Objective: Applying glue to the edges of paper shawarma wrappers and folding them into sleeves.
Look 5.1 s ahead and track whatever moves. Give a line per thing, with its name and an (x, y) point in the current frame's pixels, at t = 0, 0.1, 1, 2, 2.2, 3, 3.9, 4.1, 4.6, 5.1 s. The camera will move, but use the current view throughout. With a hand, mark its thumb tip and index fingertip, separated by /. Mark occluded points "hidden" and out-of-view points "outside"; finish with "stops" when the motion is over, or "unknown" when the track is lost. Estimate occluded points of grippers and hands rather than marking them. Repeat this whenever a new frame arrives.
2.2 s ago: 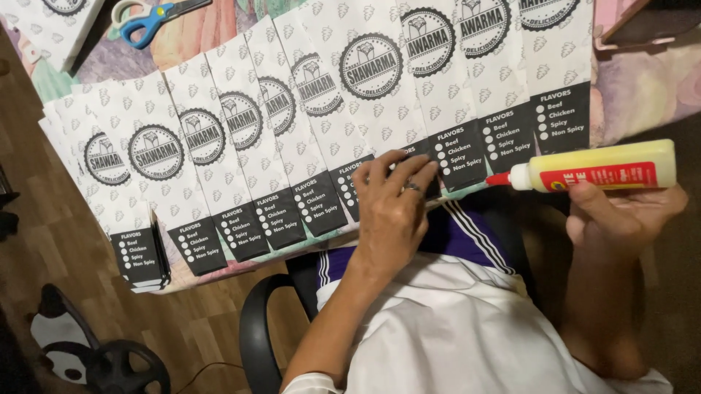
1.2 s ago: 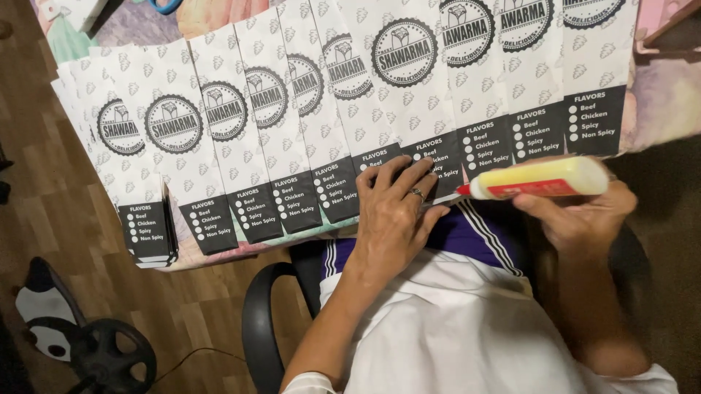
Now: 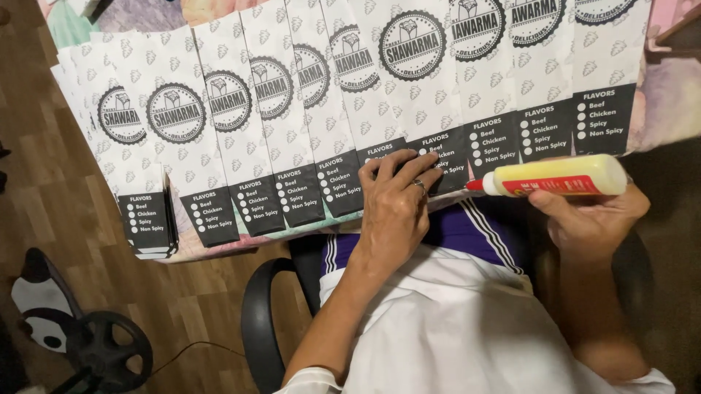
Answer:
white glue bottle with red nozzle: (551, 178) (538, 179) (499, 181) (481, 183) (453, 189) (456, 179) (437, 183) (426, 189) (427, 185) (406, 177)
left hand: (417, 189)/(439, 169) (418, 188)/(439, 170) (387, 192)/(387, 185) (392, 194)/(390, 182) (373, 204)/(389, 180) (340, 205)/(336, 196) (340, 207)/(335, 197) (343, 207)/(336, 198) (321, 214)/(334, 194) (292, 210)/(289, 208)
right hand: (531, 187)/(557, 175) (517, 187)/(544, 173) (479, 193)/(498, 168) (460, 199)/(477, 176) (431, 205)/(451, 181) (439, 198)/(458, 167) (422, 200)/(440, 175) (409, 208)/(421, 183) (413, 202)/(428, 177) (395, 194)/(411, 170)

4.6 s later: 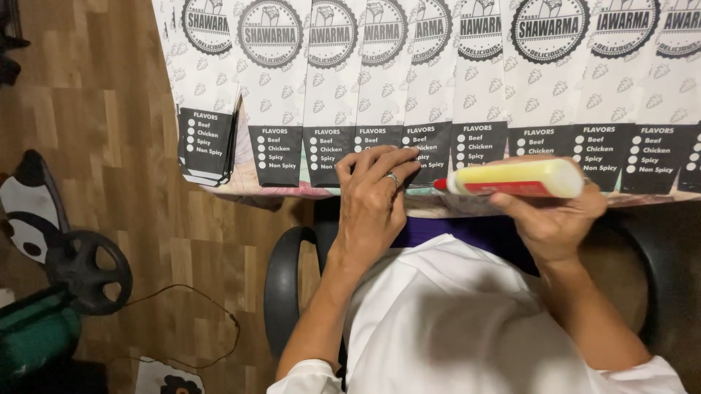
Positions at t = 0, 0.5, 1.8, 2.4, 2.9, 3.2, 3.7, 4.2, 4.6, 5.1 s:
white glue bottle with red nozzle: (514, 178) (489, 166) (424, 175) (473, 162) (377, 166) (357, 165) (389, 167) (390, 166) (395, 156) (311, 163)
left hand: (393, 182)/(418, 164) (371, 169)/(369, 166) (353, 183)/(367, 165) (315, 174)/(329, 155) (318, 194)/(316, 166) (321, 200)/(316, 166) (324, 189)/(317, 168) (308, 188)/(318, 169) (262, 171)/(261, 166) (269, 194)/(260, 168)
right hand: (493, 192)/(515, 171) (474, 180)/(495, 160) (407, 192)/(428, 168) (463, 174)/(486, 156) (375, 183)/(386, 160) (355, 182)/(364, 155) (391, 184)/(402, 157) (390, 179)/(406, 155) (389, 166)/(405, 151) (313, 180)/(320, 153)

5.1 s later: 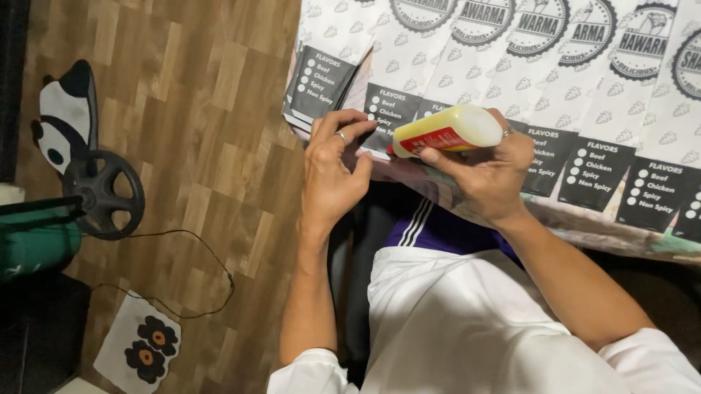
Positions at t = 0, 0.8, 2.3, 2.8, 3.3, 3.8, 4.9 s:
white glue bottle with red nozzle: (446, 131) (457, 131) outside outside stops
left hand: (369, 155)/(375, 126) (368, 147)/(374, 126) (427, 176)/(445, 148) outside outside outside outside
right hand: (427, 152)/(446, 126) (437, 146)/(462, 127) outside outside outside outside outside

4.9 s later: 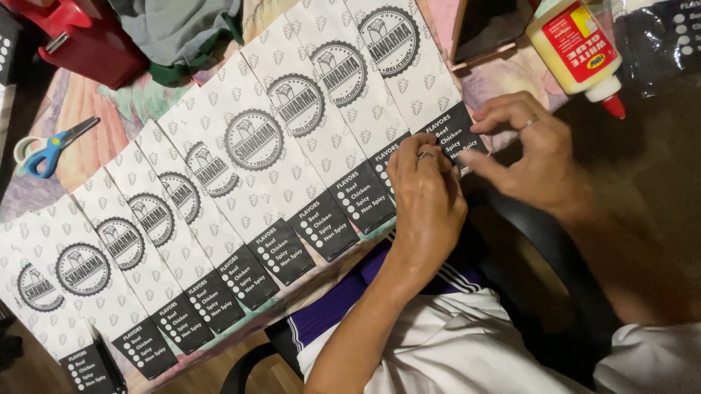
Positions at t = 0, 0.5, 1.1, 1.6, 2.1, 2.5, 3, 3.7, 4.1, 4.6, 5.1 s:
left hand: (443, 170)/(444, 173) (466, 154)/(449, 157) (458, 170)/(445, 169) (458, 166)/(448, 167) (436, 178)/(445, 162) (409, 205)/(409, 188) (410, 209)/(402, 198) (398, 206)/(399, 199) (405, 198)/(403, 203) (400, 198)/(395, 196) (416, 187)/(398, 187)
right hand: (459, 152)/(481, 129) (476, 133)/(483, 128) (457, 141)/(481, 127) (467, 131)/(481, 128) (476, 129)/(482, 127) (470, 149)/(454, 135) (445, 191)/(435, 177) (440, 186)/(434, 181) (431, 178)/(432, 176) (423, 173)/(440, 171) (429, 167)/(435, 168)

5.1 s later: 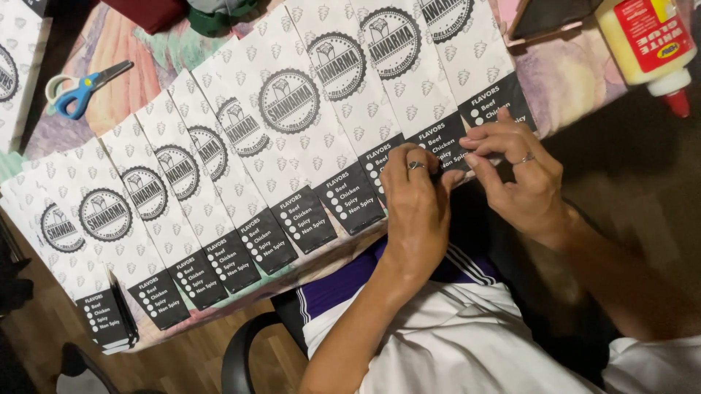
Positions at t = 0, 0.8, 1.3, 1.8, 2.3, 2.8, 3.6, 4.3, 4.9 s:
paper shawarma wrapper: (354, 95) (354, 95) (354, 95) (361, 101) (367, 97) stops
left hand: (453, 170)/(435, 168) (457, 169)/(434, 180) (431, 208)/(434, 193) (399, 208)/(390, 199) (405, 206)/(400, 206) (402, 202)/(399, 209) (396, 195)/(392, 196) (400, 202)/(392, 191) (384, 246)/(395, 228)
right hand: (470, 150)/(476, 152) (457, 153)/(467, 147) (436, 186)/(432, 163) (416, 201)/(408, 190) (434, 191)/(425, 190) (424, 186)/(430, 187) (422, 176)/(422, 170) (422, 177)/(423, 169) (419, 188)/(417, 181)

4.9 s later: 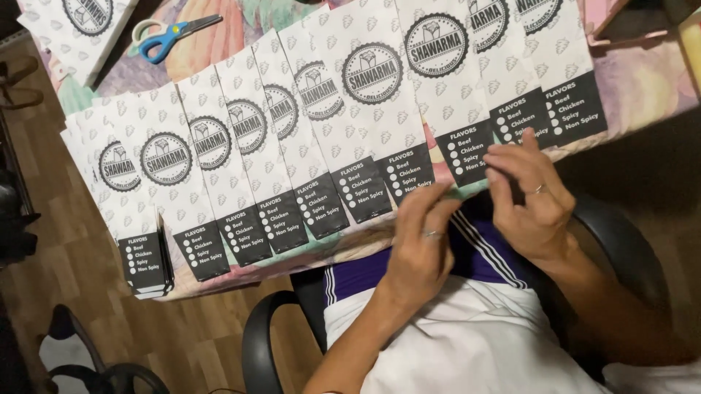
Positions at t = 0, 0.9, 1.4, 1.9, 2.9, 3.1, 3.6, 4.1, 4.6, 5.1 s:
left hand: (446, 216)/(460, 199) (411, 206)/(408, 203) (411, 198)/(406, 205) (397, 203)/(395, 194) (422, 192)/(401, 177) (405, 198)/(401, 184) (359, 224)/(347, 213) (359, 224)/(356, 222) (363, 223)/(358, 223) (363, 216)/(350, 220)
right hand: (487, 165)/(487, 157) (439, 193)/(434, 191) (433, 183)/(445, 192) (436, 178)/(436, 173) (432, 177)/(432, 171) (436, 175)/(433, 173) (409, 188)/(398, 181) (383, 215)/(379, 211) (381, 212)/(386, 213) (367, 212)/(379, 197)

